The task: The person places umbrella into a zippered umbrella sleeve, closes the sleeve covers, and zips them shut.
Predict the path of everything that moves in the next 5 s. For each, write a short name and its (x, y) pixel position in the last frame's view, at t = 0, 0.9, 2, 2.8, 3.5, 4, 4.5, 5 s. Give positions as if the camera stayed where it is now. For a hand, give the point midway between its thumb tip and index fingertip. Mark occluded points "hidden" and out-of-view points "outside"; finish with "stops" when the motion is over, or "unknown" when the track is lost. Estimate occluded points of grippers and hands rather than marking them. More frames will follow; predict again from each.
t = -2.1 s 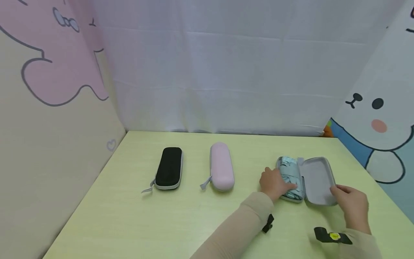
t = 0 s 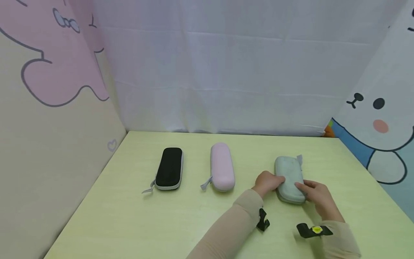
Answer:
mint green zippered umbrella case: (289, 179) (278, 173) (273, 168) (269, 164) (266, 162) (263, 160) (262, 159) (269, 163)
left hand: (279, 182) (274, 171) (269, 168) (265, 163) (262, 161) (259, 160) (258, 159) (251, 155)
right hand: (299, 181) (290, 165) (289, 168) (290, 176) (289, 181) (281, 182) (276, 183) (296, 180)

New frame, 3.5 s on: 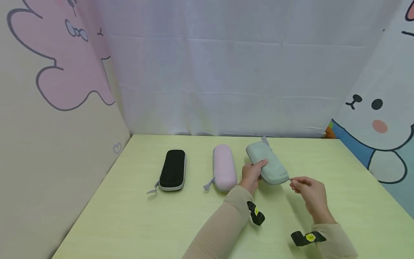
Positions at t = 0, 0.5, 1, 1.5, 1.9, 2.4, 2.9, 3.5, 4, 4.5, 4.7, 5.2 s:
mint green zippered umbrella case: (267, 163) (265, 161) (264, 160) (270, 163) (268, 162) (267, 160) (269, 160) (276, 164) (278, 174) (275, 174) (276, 173) (272, 170)
left hand: (263, 161) (261, 160) (259, 160) (253, 155) (252, 157) (250, 156) (252, 158) (262, 168) (274, 182) (272, 174) (271, 173) (268, 171)
right hand: (290, 181) (283, 182) (278, 182) (297, 180) (297, 178) (290, 176) (282, 174) (292, 171) (295, 169) (292, 167) (293, 170) (290, 174)

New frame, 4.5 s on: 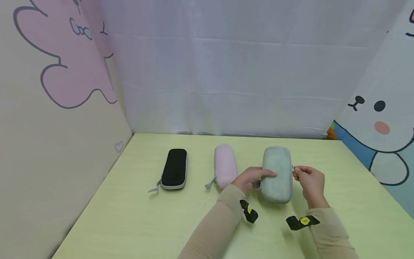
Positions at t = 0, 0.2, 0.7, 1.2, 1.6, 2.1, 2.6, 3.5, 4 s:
mint green zippered umbrella case: (277, 174) (277, 173) (274, 171) (272, 168) (269, 165) (264, 163) stops
left hand: (273, 175) (272, 174) (269, 171) (265, 168) (262, 166) (259, 163) (258, 161) stops
right hand: (294, 168) (294, 170) (292, 175) (291, 177) (290, 178) unknown

